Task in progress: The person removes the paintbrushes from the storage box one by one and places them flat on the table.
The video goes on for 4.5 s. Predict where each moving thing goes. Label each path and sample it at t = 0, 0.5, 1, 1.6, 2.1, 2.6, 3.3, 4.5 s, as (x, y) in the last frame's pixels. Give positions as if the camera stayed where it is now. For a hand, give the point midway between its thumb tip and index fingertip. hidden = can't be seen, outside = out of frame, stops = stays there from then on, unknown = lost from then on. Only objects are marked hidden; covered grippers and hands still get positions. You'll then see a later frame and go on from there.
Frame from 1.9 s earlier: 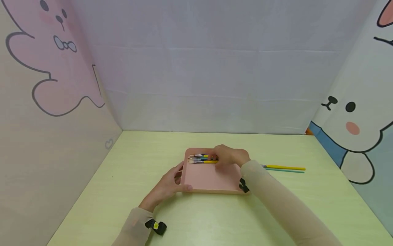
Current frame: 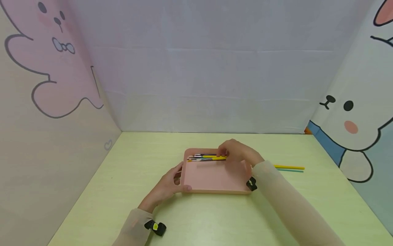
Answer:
yellow paintbrush with white bristles: (220, 159) (231, 157) (245, 157) (262, 161) (272, 164) (279, 166) (279, 169) (279, 171)
right hand: (223, 158) (232, 156) (245, 158) (261, 162) (271, 166) (280, 167) (279, 170) (277, 172)

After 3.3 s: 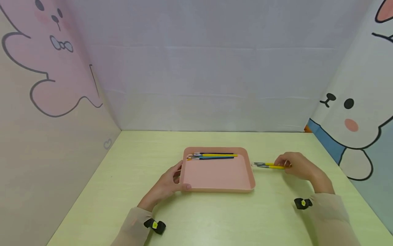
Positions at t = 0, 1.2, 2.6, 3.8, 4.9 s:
right hand: (279, 168) (277, 170) (276, 168) (267, 163) (230, 155)

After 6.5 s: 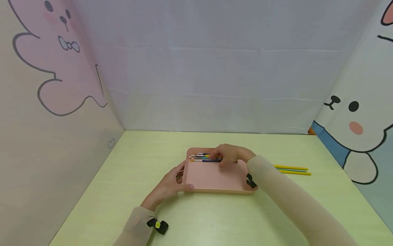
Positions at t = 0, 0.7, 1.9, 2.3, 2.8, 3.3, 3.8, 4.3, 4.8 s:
dark navy paintbrush with orange bristles: (214, 161) (214, 163) (223, 156) (241, 157) (261, 161) (273, 165) (280, 171) (280, 174) (281, 175)
right hand: (214, 163) (216, 163) (229, 157) (246, 158) (265, 162) (277, 167) (282, 172) (282, 176) (282, 177)

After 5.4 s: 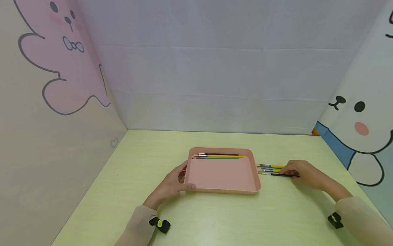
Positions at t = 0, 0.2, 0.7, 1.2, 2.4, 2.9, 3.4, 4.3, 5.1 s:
right hand: (285, 176) (285, 176) (285, 177) (278, 170) (241, 156) (230, 155) (224, 155) (216, 159) (216, 162)

